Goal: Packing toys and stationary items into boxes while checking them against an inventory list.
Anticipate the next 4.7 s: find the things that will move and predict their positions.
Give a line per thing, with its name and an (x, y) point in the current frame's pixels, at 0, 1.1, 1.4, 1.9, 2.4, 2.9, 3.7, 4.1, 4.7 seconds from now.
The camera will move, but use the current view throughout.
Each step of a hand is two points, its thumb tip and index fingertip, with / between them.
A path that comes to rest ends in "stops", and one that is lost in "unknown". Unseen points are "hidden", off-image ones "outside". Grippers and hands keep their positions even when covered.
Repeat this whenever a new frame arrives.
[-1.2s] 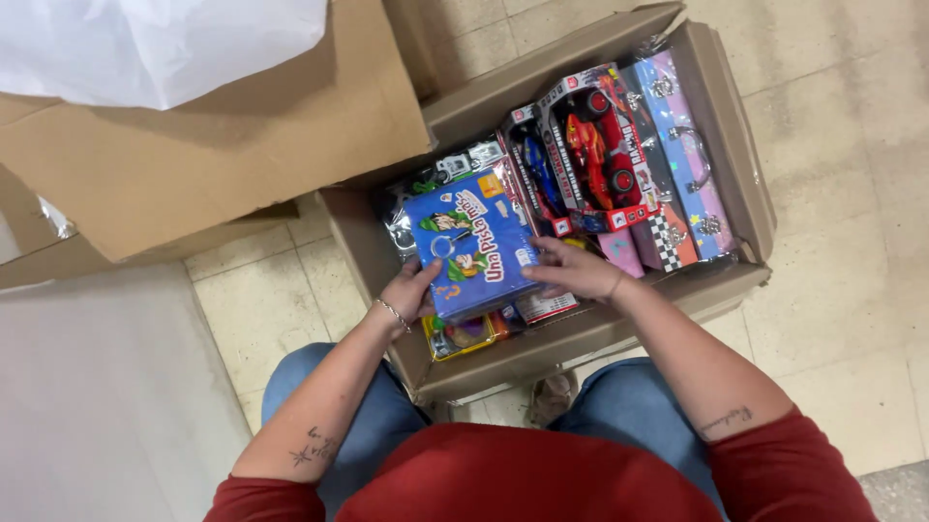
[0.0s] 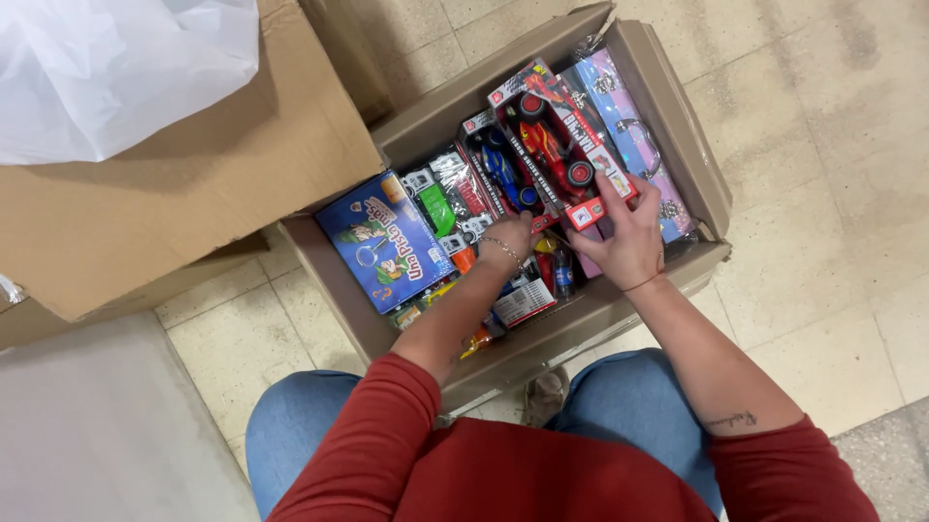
boxed red toy race car: (560, 144) (546, 148) (540, 143) (537, 141) (523, 145) stops
boxed blue toy race car: (504, 171) (488, 177) (487, 172) (480, 169) (393, 182) stops
left hand: (540, 237)/(525, 222) (532, 247)/(507, 189) (536, 242)/(523, 168) (523, 226)/(522, 181) (509, 238)/(499, 213) (501, 254)/(499, 219) (462, 354)/(455, 316) outside outside
right hand: (572, 235)/(603, 172) (557, 232)/(579, 164) (549, 228)/(570, 161) (561, 242)/(570, 172) (577, 244)/(583, 224) (541, 254)/(554, 194) (476, 385)/(461, 341) outside outside

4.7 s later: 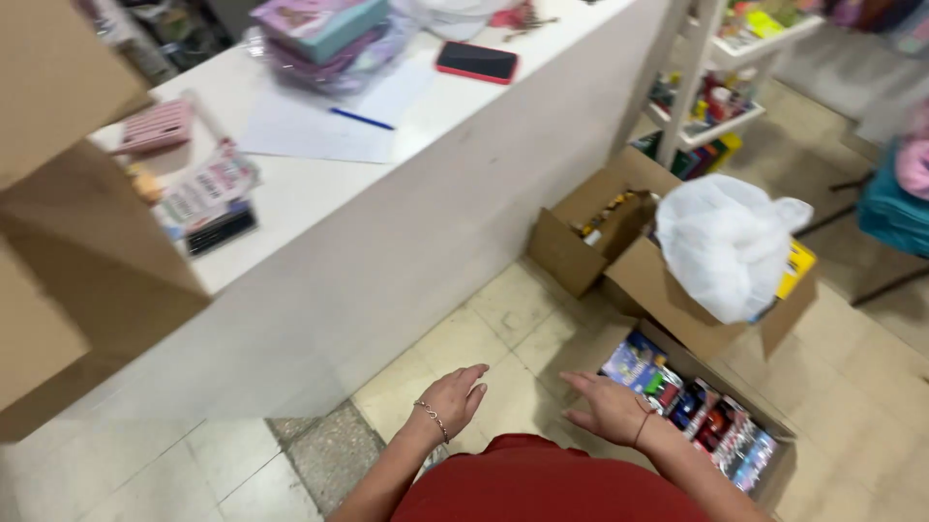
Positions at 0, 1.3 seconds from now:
left hand: (482, 386)/(483, 369) (247, 235)/(239, 214)
right hand: (568, 413)/(562, 372) (299, 160)/(259, 163)

